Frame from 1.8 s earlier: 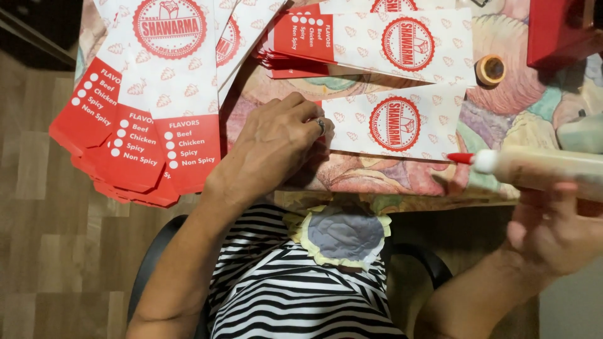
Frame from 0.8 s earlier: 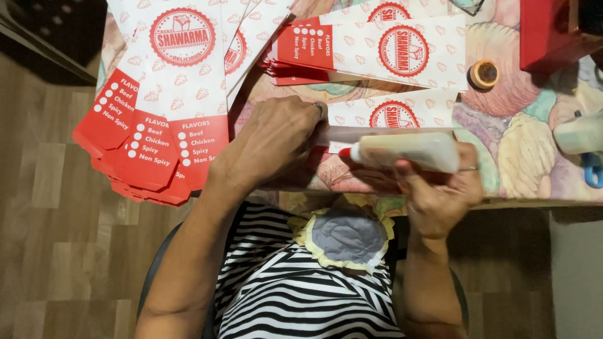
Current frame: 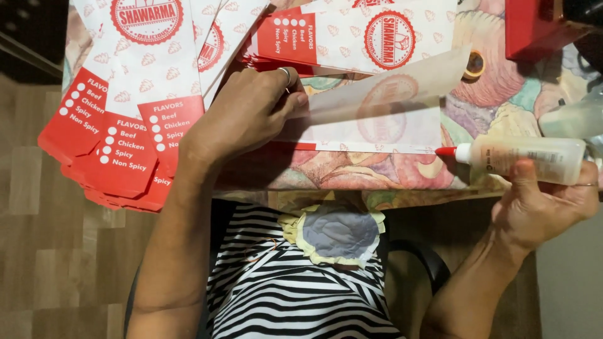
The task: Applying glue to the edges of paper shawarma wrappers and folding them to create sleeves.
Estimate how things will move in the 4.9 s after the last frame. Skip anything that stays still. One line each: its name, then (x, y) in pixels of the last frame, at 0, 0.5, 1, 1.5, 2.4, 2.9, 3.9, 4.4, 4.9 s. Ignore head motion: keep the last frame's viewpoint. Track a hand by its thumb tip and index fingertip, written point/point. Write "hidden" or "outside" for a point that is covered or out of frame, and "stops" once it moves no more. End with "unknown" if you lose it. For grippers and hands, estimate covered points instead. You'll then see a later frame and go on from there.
glue bottle with red tip: (516, 158) (400, 142) (419, 121) (485, 133) (494, 133) (494, 133) (494, 133) (494, 133) (490, 128)
red and white shawarma wrapper: (363, 111) (358, 103) (351, 108) (353, 122) (349, 144) (336, 137) (168, 49) (161, 68) (161, 68)
red and white shawarma wrapper: (358, 39) (358, 39) (358, 39) (358, 39) (358, 39) (358, 39) (352, 28) (353, 110) (359, 106)
left hand: (300, 98)/(293, 102) (303, 90)/(291, 94) (311, 96)/(289, 112) (333, 149)/(327, 104) (332, 169)/(328, 124) (311, 176)/(263, 124) (131, 59)/(67, 16) (310, 137)/(309, 118) (321, 136)/(317, 130)
right hand: (521, 159)/(549, 164) (399, 146)/(431, 144) (421, 129)/(454, 105) (503, 123)/(515, 99) (325, 170)/(330, 115) (363, 144)/(396, 88) (354, 61)/(364, 12) (416, 123)/(418, 102) (479, 129)/(493, 124)

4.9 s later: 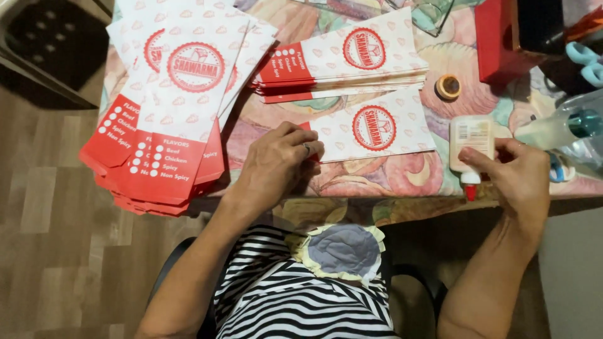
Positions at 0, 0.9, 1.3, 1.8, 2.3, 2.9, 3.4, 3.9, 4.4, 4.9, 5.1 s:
glue bottle with red tip: (472, 151) (390, 150) (478, 148) (466, 147) (330, 149) (470, 144) (468, 136) stops
red and white shawarma wrapper: (353, 133) (351, 129) (353, 125) (352, 124) (350, 115) (351, 135) (345, 133) stops
left hand: (321, 159)/(317, 154) (304, 134)/(303, 129) (303, 122)/(293, 127) (302, 119)/(296, 125) (300, 114)/(301, 118) (319, 157)/(310, 155) (293, 158)/(299, 150) (289, 149)/(297, 150) (308, 157)/(307, 146) (313, 166)/(306, 157) (336, 154)/(314, 155)
right hand: (463, 151)/(475, 146) (387, 161)/(410, 151) (478, 147)/(502, 148) (466, 150)/(489, 144) (324, 162)/(348, 147) (482, 127)/(501, 115) (403, 158)/(399, 152) (400, 159)/(400, 152) (395, 148)/(397, 147) (372, 153)/(387, 104) (372, 155)/(387, 103)

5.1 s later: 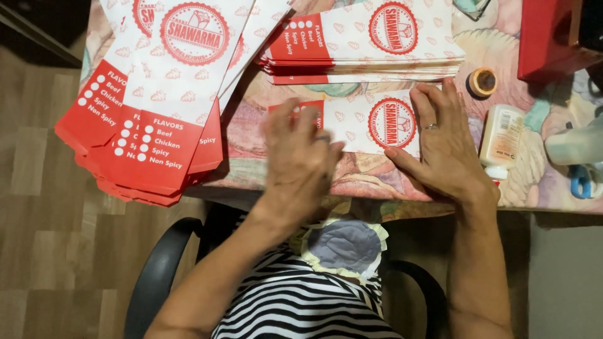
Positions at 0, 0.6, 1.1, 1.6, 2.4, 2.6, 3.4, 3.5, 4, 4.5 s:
glue bottle with red tip: (500, 143) (500, 143) (500, 143) (500, 144) (499, 146) (499, 146) (443, 160) (422, 156) (514, 162) (464, 157)
red and white shawarma wrapper: (360, 123) (360, 125) (364, 126) (354, 166) (201, 85) stops
red and white shawarma wrapper: (360, 34) (360, 34) (360, 34) (363, 33) (360, 129) (361, 127) (367, 121) (366, 119) stops
left hand: (348, 146)/(324, 145) (292, 137)/(272, 92) (299, 149)/(263, 92) (338, 176)/(357, 157) (273, 131)/(280, 112) (316, 143)/(324, 130) (312, 122)/(302, 119) (310, 122)/(306, 115) (312, 119)/(301, 117) (310, 109)/(301, 113)
right hand: (388, 150)/(412, 92) (387, 162)/(425, 86) (401, 183)/(447, 118) (426, 79)/(429, 42) (462, 135)/(470, 119) (486, 148)/(548, 127) (429, 163)/(472, 158) (401, 161)/(435, 149) (518, 159)/(554, 148) (462, 157)/(496, 151)

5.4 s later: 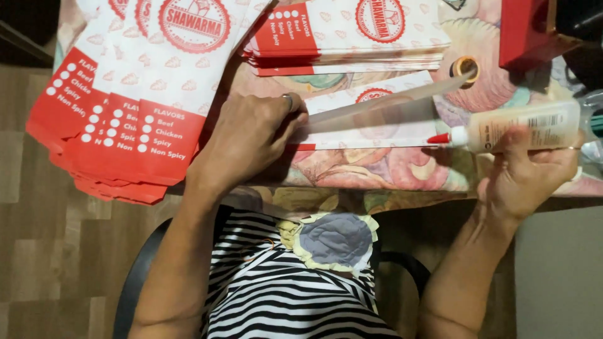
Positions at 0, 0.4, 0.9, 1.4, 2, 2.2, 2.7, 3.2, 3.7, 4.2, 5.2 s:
glue bottle with red tip: (511, 130) (497, 136) (471, 128) (478, 137) stops
red and white shawarma wrapper: (353, 115) (354, 115) (346, 119) (348, 120) (348, 121) (346, 121) (349, 124) (344, 125) (341, 129) (277, 94) (148, 80)
red and white shawarma wrapper: (347, 24) (347, 24) (347, 24) (347, 24) (347, 24) (347, 24) (347, 24) (347, 24) (347, 24) (410, 10) (370, 146)
left hand: (300, 116)/(289, 119) (297, 124)/(291, 121) (306, 147)/(302, 137) (306, 147)/(304, 142) (315, 161)/(311, 151) (314, 164)/(311, 151) (356, 136)/(359, 91) (294, 151)/(264, 104) (331, 153)/(322, 121) (219, 129)/(181, 80) (140, 90)/(58, 49)
right hand: (521, 119)/(554, 116) (501, 136)/(538, 132) (487, 116)/(504, 106) (411, 152)/(413, 145) (393, 132)/(390, 122) (338, 148)/(330, 103) (380, 150)/(398, 89) (362, 190)/(390, 112) (426, 137)/(435, 115) (383, 72)/(380, 62) (230, 164)/(218, 105)

